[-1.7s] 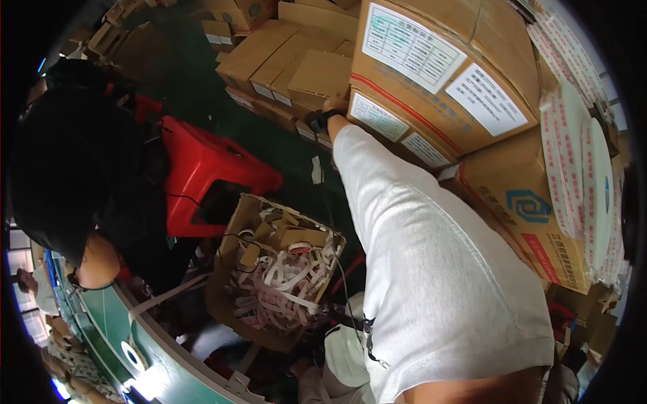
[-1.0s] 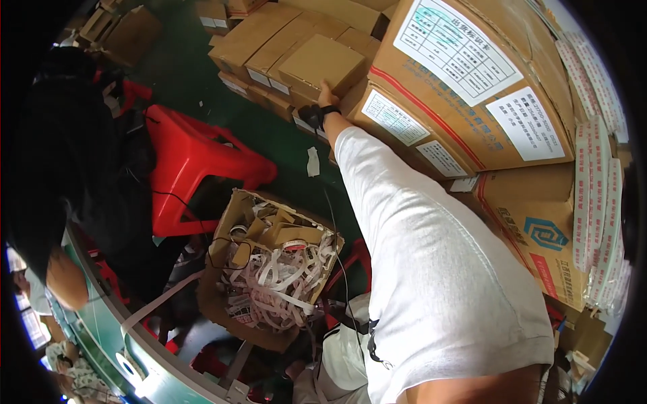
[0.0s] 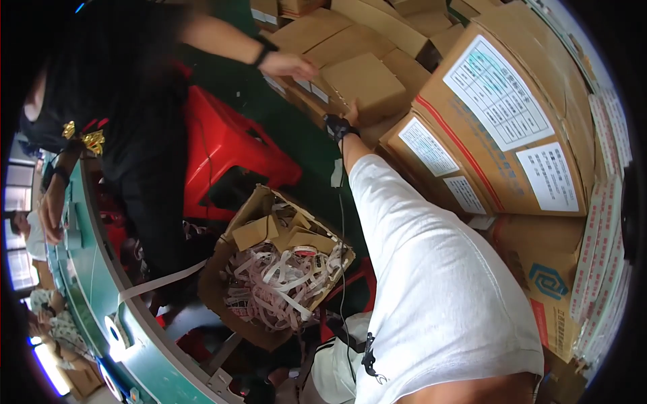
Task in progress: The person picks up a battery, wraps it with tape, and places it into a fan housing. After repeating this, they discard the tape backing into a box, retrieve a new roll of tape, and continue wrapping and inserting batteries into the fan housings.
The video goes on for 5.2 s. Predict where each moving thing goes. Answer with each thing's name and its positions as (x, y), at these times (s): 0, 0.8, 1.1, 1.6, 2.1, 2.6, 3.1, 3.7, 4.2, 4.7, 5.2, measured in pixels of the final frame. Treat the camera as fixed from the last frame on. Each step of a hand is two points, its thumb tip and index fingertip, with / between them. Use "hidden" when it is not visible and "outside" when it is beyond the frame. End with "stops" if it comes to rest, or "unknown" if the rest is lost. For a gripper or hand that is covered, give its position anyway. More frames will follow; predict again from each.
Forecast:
cardboard box of batteries: (362, 88) (376, 88) (374, 83) (297, 75) (297, 75) (297, 75) (297, 75) (297, 75) (152, 358) (158, 390) outside
right hand: (352, 96)/(335, 105) (368, 110)/(363, 115) (368, 100)/(366, 104) (266, 208)/(271, 215) outside unknown

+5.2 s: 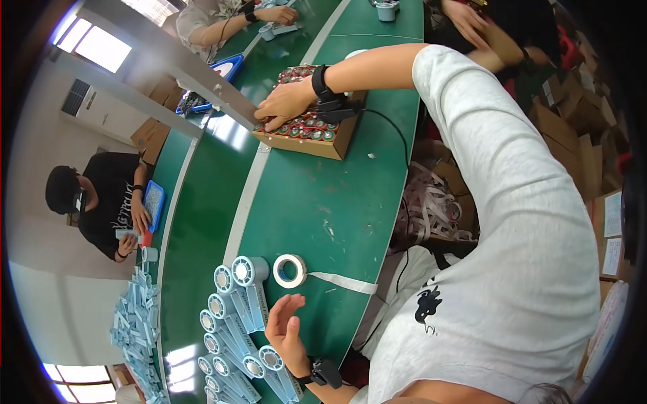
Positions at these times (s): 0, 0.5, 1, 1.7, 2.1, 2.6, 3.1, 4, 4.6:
white tape roll: (289, 271) (289, 271) (289, 271) (288, 262) (278, 280) (271, 285) (249, 299) (258, 293) (260, 294)
bunch of orange batteries: hidden (274, 119) (251, 112) (288, 185) stops
orange battery with wires: hidden hidden hidden (316, 224) (325, 238) (322, 233) (321, 288) (265, 268) (263, 275)
left hand: (297, 315)/(286, 296) (307, 316)/(303, 295) (308, 308)/(303, 289) (302, 276)/(289, 266) (293, 288)/(282, 281) (292, 295)/(278, 287) (269, 301)/(255, 291) (274, 305)/(263, 291) (282, 300)/(272, 289)
right hand: (269, 131)/(268, 117) (268, 126)/(275, 113) (214, 114)/(220, 98) (269, 157)/(269, 149) (331, 244)/(327, 233) (313, 259)/(312, 237) (308, 312)/(318, 306) (262, 281)/(252, 271) (261, 284)/(245, 262)

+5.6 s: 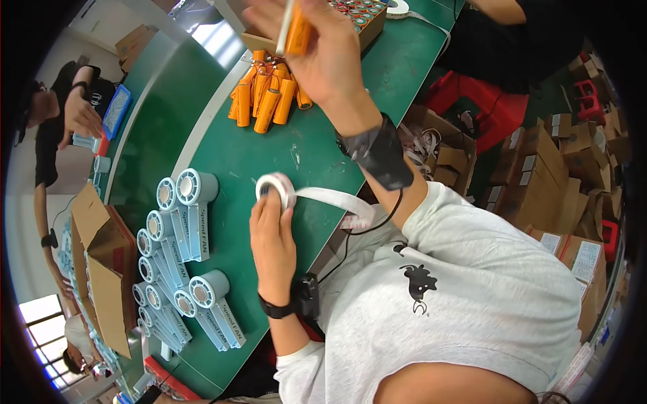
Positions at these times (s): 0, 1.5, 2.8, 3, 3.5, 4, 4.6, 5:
white tape roll: (275, 192) (265, 196) (261, 162) (250, 169) stops
orange battery with wires: (298, 27) (249, 193) (244, 148) (247, 81) (245, 209) (249, 222) (245, 223) (252, 219)
light blue fan housing: (197, 201) (247, 226) (253, 215) (253, 215) (245, 226) (237, 232) stops
left hand: (282, 208)/(278, 193) (250, 241)/(247, 227) (274, 186)/(256, 152) (254, 187)/(232, 151) (253, 236)/(246, 224) (245, 231)/(238, 224) (240, 228)/(233, 231) (235, 232)/(226, 240)
right hand: (305, 5)/outside (251, 202)/(233, 183) (247, 146)/(232, 127) (249, 108)/(234, 74) (263, 212)/(245, 199) (270, 212)/(254, 209) (262, 219)/(247, 220) (270, 214)/(251, 218)

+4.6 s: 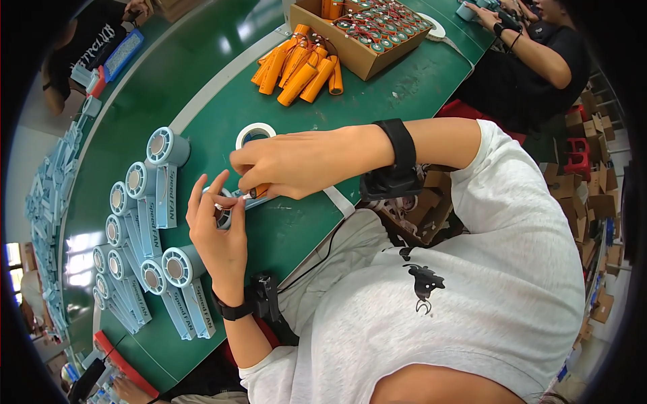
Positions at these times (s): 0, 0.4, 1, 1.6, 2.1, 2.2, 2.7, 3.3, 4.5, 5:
white tape roll: (256, 140) (256, 140) (256, 140) (256, 140) (256, 140) (257, 141) (228, 159) (210, 167) (235, 182) (271, 179)
orange battery with wires: (263, 189) (270, 188) (229, 132) (196, 82) (231, 74) stops
orange battery with wires: hidden hidden hidden (328, 74) (359, 103) (350, 116) (329, 151) (267, 116) (266, 137) (334, 26)
light blue fan housing: (237, 202) (239, 201) (236, 206) (163, 89) (202, 89) stops
left hand: (238, 200)/(229, 201) (232, 202)/(220, 210) (236, 211)/(217, 185) (145, 116)/(144, 74) (240, 163)/(259, 122) (253, 173)/(268, 138) (246, 186)/(234, 159) (225, 191)/(221, 170) (263, 189)/(250, 182) (285, 199)/(281, 181)
right hand: (269, 193)/(250, 191) (276, 190)/(252, 191) (261, 202)/(257, 196) (287, 103)/(288, 93) (345, 122)/(334, 98) (338, 127)/(329, 105) (298, 185)/(295, 177) (242, 125)/(241, 120) (255, 117)/(244, 119) (356, 17)/(340, 9)

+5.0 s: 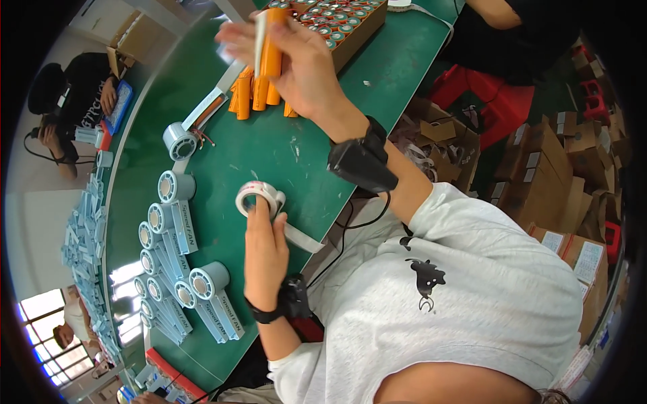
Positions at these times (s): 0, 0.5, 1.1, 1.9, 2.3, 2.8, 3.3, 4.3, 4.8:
white tape roll: (258, 200) (252, 189) (252, 189) (252, 189) (252, 189) (252, 189) (252, 189) (216, 208) (207, 210)
orange battery with wires: (270, 43) (256, 139) (223, 240) (233, 238) (238, 237) (157, 137) (174, 103) hidden hidden
orange battery with wires: hidden hidden hidden hidden hidden (296, 99) (297, 119) (278, 186) (264, 145)
light blue fan housing: (188, 132) (188, 132) (188, 132) (188, 132) (188, 132) (188, 132) (164, 126) (187, 89) (187, 89)
light blue fan housing: (212, 291) (210, 289) (227, 265) (217, 283) (198, 273) (145, 143) (159, 102) stops
left hand: (278, 213)/(271, 198) (211, 288)/(203, 263) (246, 268)/(231, 258) (233, 265)/(226, 265) (219, 265)/(192, 243) (152, 162)/(137, 143) (165, 141)/(148, 118) (230, 221)/(217, 209) (226, 223)/(221, 207)
right hand: (278, 31)/(263, 28) (262, 161)/(235, 143) (236, 246)/(215, 244) (254, 238)/(245, 243) (235, 227)/(221, 224) (296, 96)/(317, 89) (309, 129)/(307, 107) (258, 220)/(267, 208) (245, 157)/(249, 152)

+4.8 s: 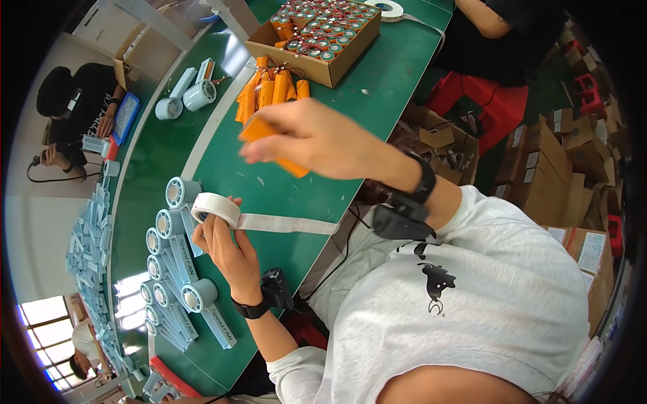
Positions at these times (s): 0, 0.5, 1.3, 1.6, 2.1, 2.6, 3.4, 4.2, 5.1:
white tape roll: (216, 211) (228, 203) (254, 169) (262, 172) (266, 165) stops
orange battery with wires: (273, 145) (236, 176) (251, 135) (273, 127) (269, 134) (261, 197) (264, 206) (264, 216) hidden
light blue fan housing: (185, 203) (185, 203) (185, 203) (185, 203) (209, 218) (258, 224) (246, 229) (240, 231) (242, 227)
left hand: (235, 224)/(231, 208) (256, 209)/(241, 204) (267, 178)/(262, 173) (264, 168)/(263, 166) (185, 233)/(190, 202) (252, 243)/(252, 222) (260, 229)/(255, 222) (221, 228)/(223, 221) (231, 227)/(228, 220)
right hand: (255, 157)/(258, 153) (218, 173)/(221, 175) (243, 119)/(228, 107) (269, 140)/(257, 120) (273, 145)/(258, 133) (272, 205)/(252, 195) (279, 204)/(268, 203) (268, 221)/(262, 218) (274, 210)/(268, 210)

